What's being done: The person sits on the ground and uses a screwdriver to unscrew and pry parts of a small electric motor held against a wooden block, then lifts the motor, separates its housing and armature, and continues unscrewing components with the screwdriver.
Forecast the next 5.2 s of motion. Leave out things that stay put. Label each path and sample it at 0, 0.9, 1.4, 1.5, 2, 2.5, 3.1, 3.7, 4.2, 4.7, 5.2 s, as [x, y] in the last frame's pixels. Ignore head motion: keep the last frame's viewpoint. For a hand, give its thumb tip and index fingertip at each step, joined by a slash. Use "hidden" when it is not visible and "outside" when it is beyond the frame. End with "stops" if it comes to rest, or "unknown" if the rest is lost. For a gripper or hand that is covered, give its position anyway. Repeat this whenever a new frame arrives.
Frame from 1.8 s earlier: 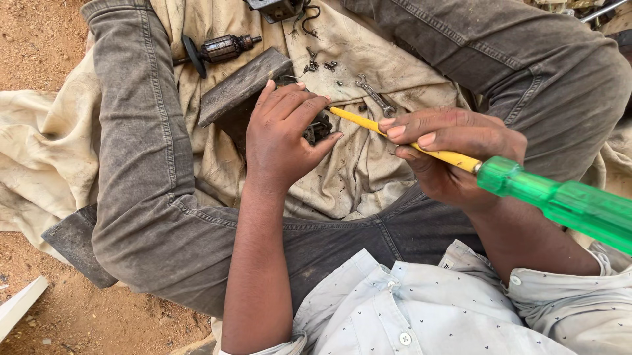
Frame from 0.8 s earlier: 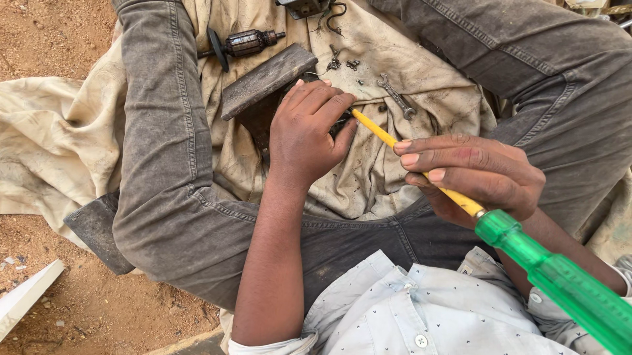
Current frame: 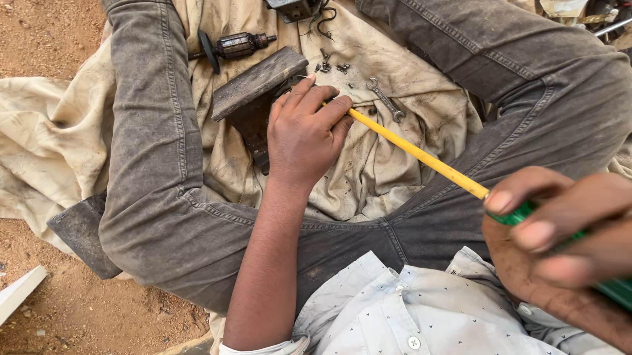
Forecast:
green-handled screwdriver with yellow shaft: [479, 191] [471, 160] [460, 160] [408, 189] [466, 130] [471, 121] [477, 111] [468, 116] [472, 114] [487, 106] [498, 118]
round motor end housing with wires: [327, 106] [334, 116] [341, 116] [341, 112] [345, 105] [354, 107] [355, 120] [327, 100] [309, 98] [356, 119] [345, 114]
left hand: [355, 116]/[348, 101] [356, 120]/[328, 91] [364, 120]/[334, 93] [364, 117]/[335, 87] [367, 110]/[337, 84] [378, 114]/[355, 72] [384, 118]/[361, 73] [370, 116]/[366, 105] [372, 112]/[370, 97] [377, 113]/[357, 102] [376, 119]/[339, 64]
right hand: [592, 292]/[564, 256] [616, 287]/[569, 248] [580, 305]/[577, 262] outside/[545, 288] [578, 211]/[538, 162] unknown

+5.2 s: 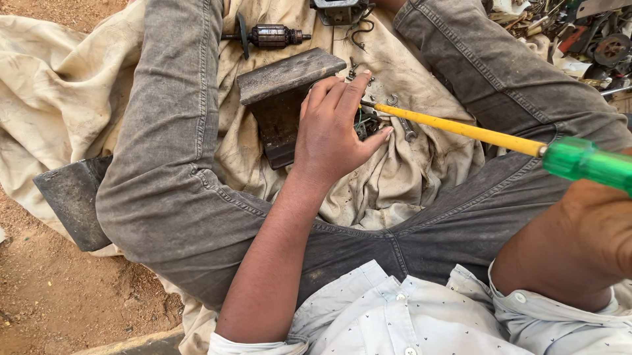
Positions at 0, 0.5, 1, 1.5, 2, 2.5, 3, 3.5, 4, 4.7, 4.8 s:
left hand: [391, 131]/[367, 72] [392, 132]/[379, 93] [389, 133]/[379, 92] [385, 132]/[379, 93] [385, 133]/[372, 95] stops
right hand: [616, 221]/[592, 215] [610, 202]/[587, 203] [617, 197]/[595, 202] unknown

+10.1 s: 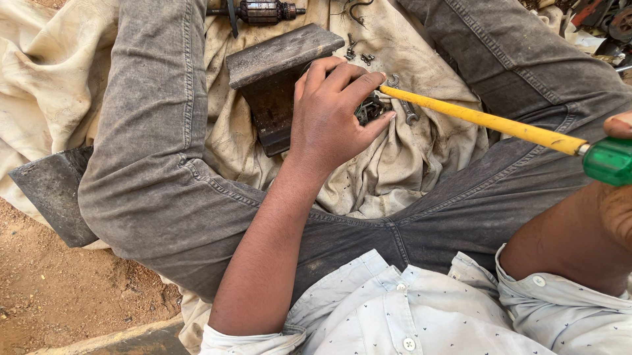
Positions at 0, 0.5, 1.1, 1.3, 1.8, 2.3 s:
green-handled screwdriver with yellow shaft: hidden hidden [527, 165] [515, 171] [501, 163] [491, 168]
left hand: [394, 116]/[380, 82] [394, 116]/[381, 80] [392, 112]/[379, 80] [390, 111]/[375, 72] [389, 109]/[370, 40] [391, 111]/[372, 47]

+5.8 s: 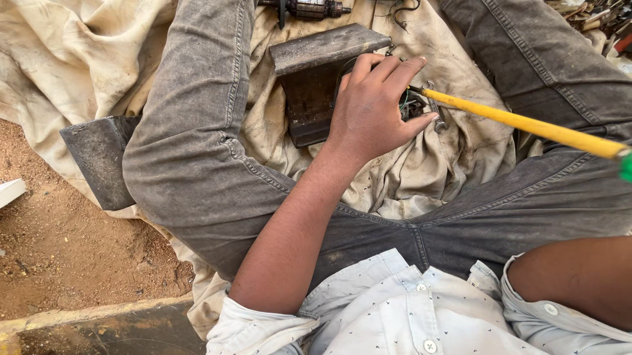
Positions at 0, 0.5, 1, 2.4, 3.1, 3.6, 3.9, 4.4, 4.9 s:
green-handled screwdriver with yellow shaft: hidden hidden [569, 142] [566, 141] [536, 62] [422, 49] stops
round motor end housing with wires: [406, 104] [404, 103] [402, 105] [394, 108] [392, 109] [398, 113] [405, 119] [410, 118] [411, 118]
left hand: [434, 118]/[419, 60] [432, 120]/[417, 62] [428, 121]/[416, 64] [424, 125]/[412, 67] [419, 127]/[407, 63] [424, 136]/[411, 54] [429, 141]/[422, 59] [432, 140]/[425, 57] [429, 134]/[423, 54]

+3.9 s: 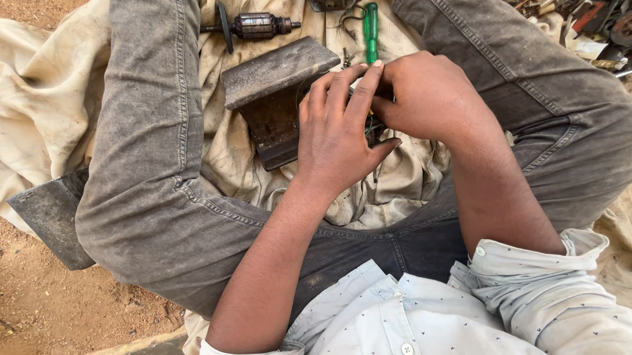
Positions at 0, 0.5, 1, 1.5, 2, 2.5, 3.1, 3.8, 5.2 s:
green-handled screwdriver with yellow shaft: [372, 57] [372, 57] [372, 57] [372, 57] [372, 57] [366, 64] [516, 57] outside [578, 220]
round motor end housing with wires: [371, 124] [377, 123] [377, 123] [381, 121] [376, 122] [355, 130] [339, 116] [342, 124] [339, 120]
left hand: [398, 144]/[377, 65] [402, 142]/[380, 63] [397, 136]/[377, 61] [403, 137]/[379, 59] [398, 154]/[385, 81] [373, 151]/[354, 101] [369, 128]/[363, 101] [364, 136]/[370, 96] [356, 132]/[368, 96]
right hand: [380, 101]/[383, 93] [385, 100]/[394, 96] [386, 103]/[396, 95] [389, 104]/[400, 98] [399, 55]/[409, 40] [358, 70]/[379, 30] [532, 58]/[573, 28] [540, 170]/[607, 137] [507, 224]/[530, 188]

